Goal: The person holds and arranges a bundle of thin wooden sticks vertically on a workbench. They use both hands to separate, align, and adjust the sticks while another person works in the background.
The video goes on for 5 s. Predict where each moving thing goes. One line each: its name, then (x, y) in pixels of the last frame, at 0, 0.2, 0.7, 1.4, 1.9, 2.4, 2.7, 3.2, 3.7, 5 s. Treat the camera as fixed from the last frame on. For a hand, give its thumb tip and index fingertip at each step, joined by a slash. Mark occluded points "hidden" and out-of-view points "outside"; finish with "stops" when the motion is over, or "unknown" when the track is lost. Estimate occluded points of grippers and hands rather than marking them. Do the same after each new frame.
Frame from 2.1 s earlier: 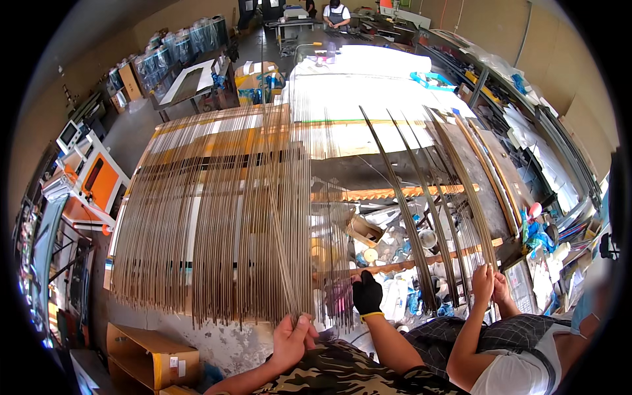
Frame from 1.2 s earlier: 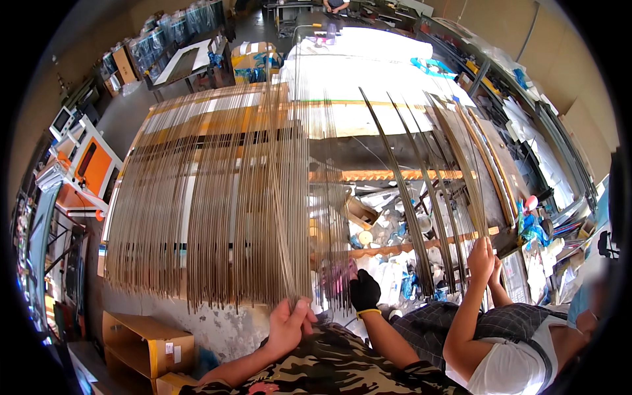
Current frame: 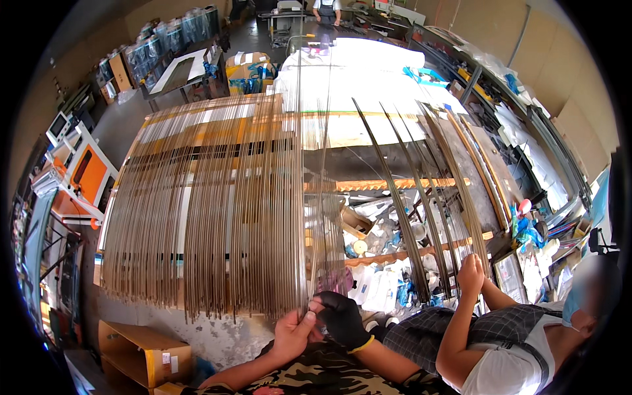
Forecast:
small bundle of thin sticks: (299, 202) (302, 201) (289, 199) (261, 201) (253, 206) (259, 209) (259, 208) (276, 206) (279, 204) (272, 206)
single thin stick: (323, 188) (338, 190) (336, 178) (348, 175) (342, 198) (344, 201) (343, 202) hidden hidden hidden
left hand: (312, 316)/(317, 319) (313, 312)/(319, 316) (310, 307)/(316, 309) (295, 312)/(300, 313) (291, 313)/(297, 315) (292, 314)/(299, 316) (291, 314)/(298, 315) (301, 312)/(309, 314) (301, 308)/(308, 309) (297, 308)/(304, 309)
right hand: (314, 304)/(314, 303) (318, 300)/(319, 299) (321, 295)/(321, 295) (358, 246)/(353, 249) (350, 274)/(350, 276) (349, 281)/(351, 281) (347, 282)/(350, 283) (305, 301)/(304, 300) (361, 264)/(364, 258) (348, 277)/(353, 273)

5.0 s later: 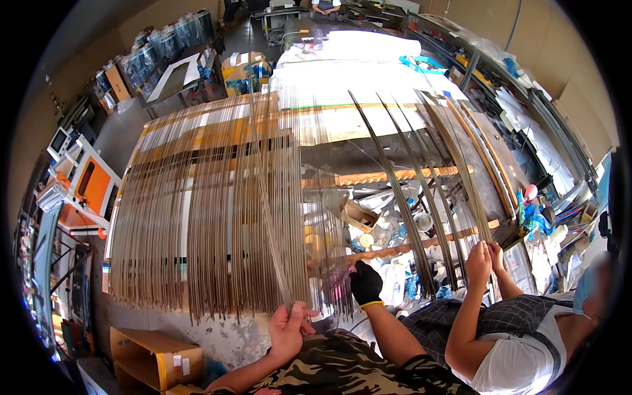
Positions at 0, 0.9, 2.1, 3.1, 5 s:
small bundle of thin sticks: (267, 205) (266, 205) (295, 199) (268, 203) (299, 204)
left hand: (296, 307)/(304, 308) (294, 306)/(302, 307) (309, 302)/(319, 305) (295, 306)/(302, 305) (311, 306)/(321, 308)
right hand: (351, 273)/(356, 268) (352, 283)/(356, 281) (312, 291)/(310, 295) (355, 261)/(358, 258) (314, 299)/(312, 300)

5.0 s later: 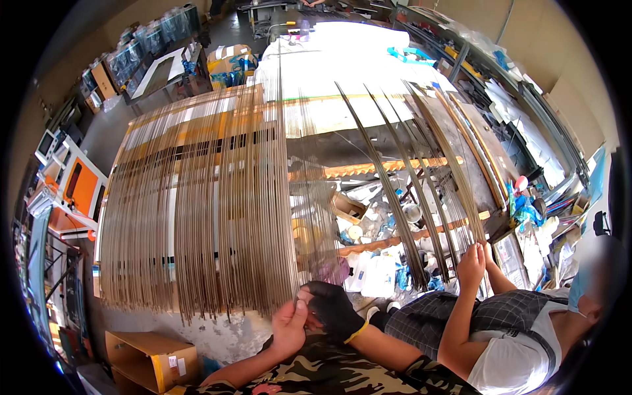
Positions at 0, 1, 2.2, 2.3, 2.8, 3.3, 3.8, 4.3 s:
small bundle of thin sticks: (284, 197) (268, 195) (273, 204) (272, 204) (290, 195) (295, 195) (282, 193) (265, 198)
single thin stick: hidden hidden hidden hidden hidden hidden (337, 159) (328, 177)
left hand: (300, 302)/(310, 303) (291, 303)/(300, 299) (290, 307)/(300, 303) (290, 307)/(300, 303) (299, 305)/(311, 302) (303, 305)/(311, 304) (295, 305)/(305, 299) (288, 306)/(298, 300)
right hand: (303, 295)/(301, 296) (344, 252)/(347, 252) (344, 266)/(347, 268) (344, 266)/(347, 268) (304, 295)/(302, 297) (307, 294)/(305, 294) (345, 250)/(339, 247) (347, 256)/(349, 253)

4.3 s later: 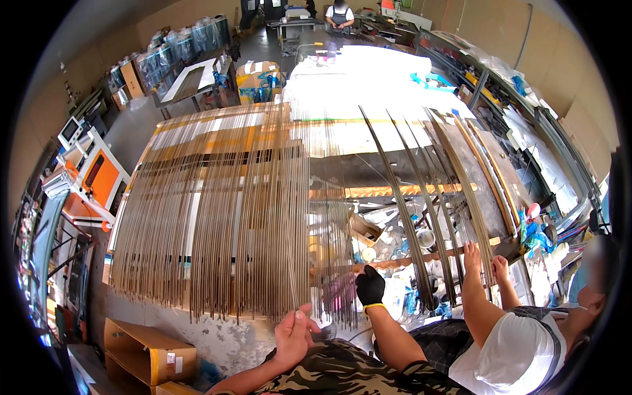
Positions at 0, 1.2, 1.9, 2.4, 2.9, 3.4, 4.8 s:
small bundle of thin sticks: (289, 209) (298, 211) (323, 205) (301, 206) (294, 206) stops
left hand: (300, 313)/(310, 308) (301, 311)/(311, 308) (314, 306)/(327, 308) (302, 309)/(312, 305) stops
right hand: (361, 273)/(362, 271) (357, 280)/(361, 281) (322, 297)/(318, 301) (374, 263)/(374, 264) (363, 272)/(366, 269) (363, 281)/(365, 278) (360, 284)/(363, 283)

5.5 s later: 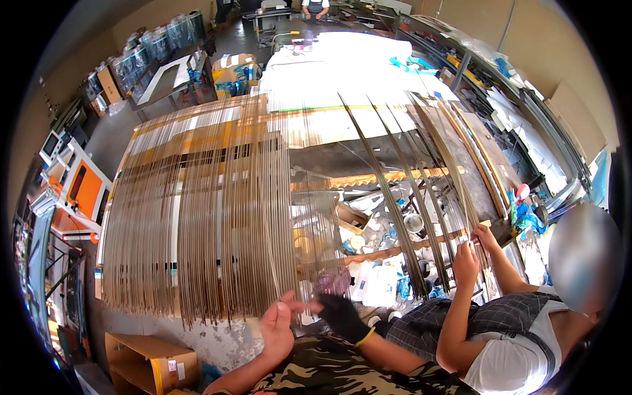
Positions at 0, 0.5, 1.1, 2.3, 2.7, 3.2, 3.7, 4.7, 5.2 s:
small bundle of thin sticks: (265, 202) (289, 200) (287, 201) (270, 204) (269, 207) (269, 208) (264, 203) hidden hidden
single thin stick: hidden hidden (297, 204) (335, 202) (333, 201) (332, 202) hidden hidden hidden
left hand: (283, 303)/(291, 294) (297, 303)/(306, 290) (294, 307)/(304, 301) (284, 307)/(297, 303) (285, 308)/(298, 304) (285, 308)/(298, 303) (287, 299)/(297, 291) (303, 319)/(306, 314) (306, 320)/(309, 314)
right hand: (314, 308)/(316, 303) (302, 324)/(298, 314) (325, 301)/(324, 297) (352, 288)/(356, 280) (351, 280)/(354, 276) (350, 280)/(352, 279) (328, 299)/(327, 291) (359, 269)/(363, 260) (359, 287)/(360, 280)

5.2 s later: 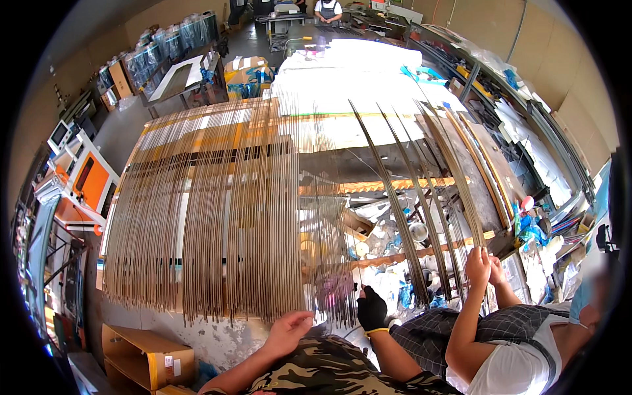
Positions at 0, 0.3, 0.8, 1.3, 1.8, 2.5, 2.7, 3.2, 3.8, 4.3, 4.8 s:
thick bundle of thin sticks: (396, 202) (396, 202) (396, 202) (396, 202) (398, 202) (320, 174) (288, 176) (285, 196) (280, 193) (273, 197) (268, 198)
single thin stick: hidden hidden hidden hidden hidden hidden hidden hidden (332, 192) (346, 196) (345, 199)
left hand: (309, 321)/(311, 316) (310, 322)/(313, 316) (310, 322)/(313, 317) (307, 321)/(311, 316) (315, 321)/(318, 317) (340, 295)/(339, 290) (312, 303)/(312, 296) (308, 307)/(310, 303) (311, 307)/(310, 305) (305, 310)/(304, 306) (302, 310)/(301, 306)
right hand: (362, 292)/(363, 285) (358, 283)/(361, 278) (355, 288)/(360, 286) (360, 290)/(365, 285) (410, 287)/(424, 280) (320, 323)/(333, 310) (306, 335)/(309, 315) (314, 331)/(316, 327) (344, 298)/(344, 287) (365, 269)/(368, 262) (358, 279)/(360, 276)

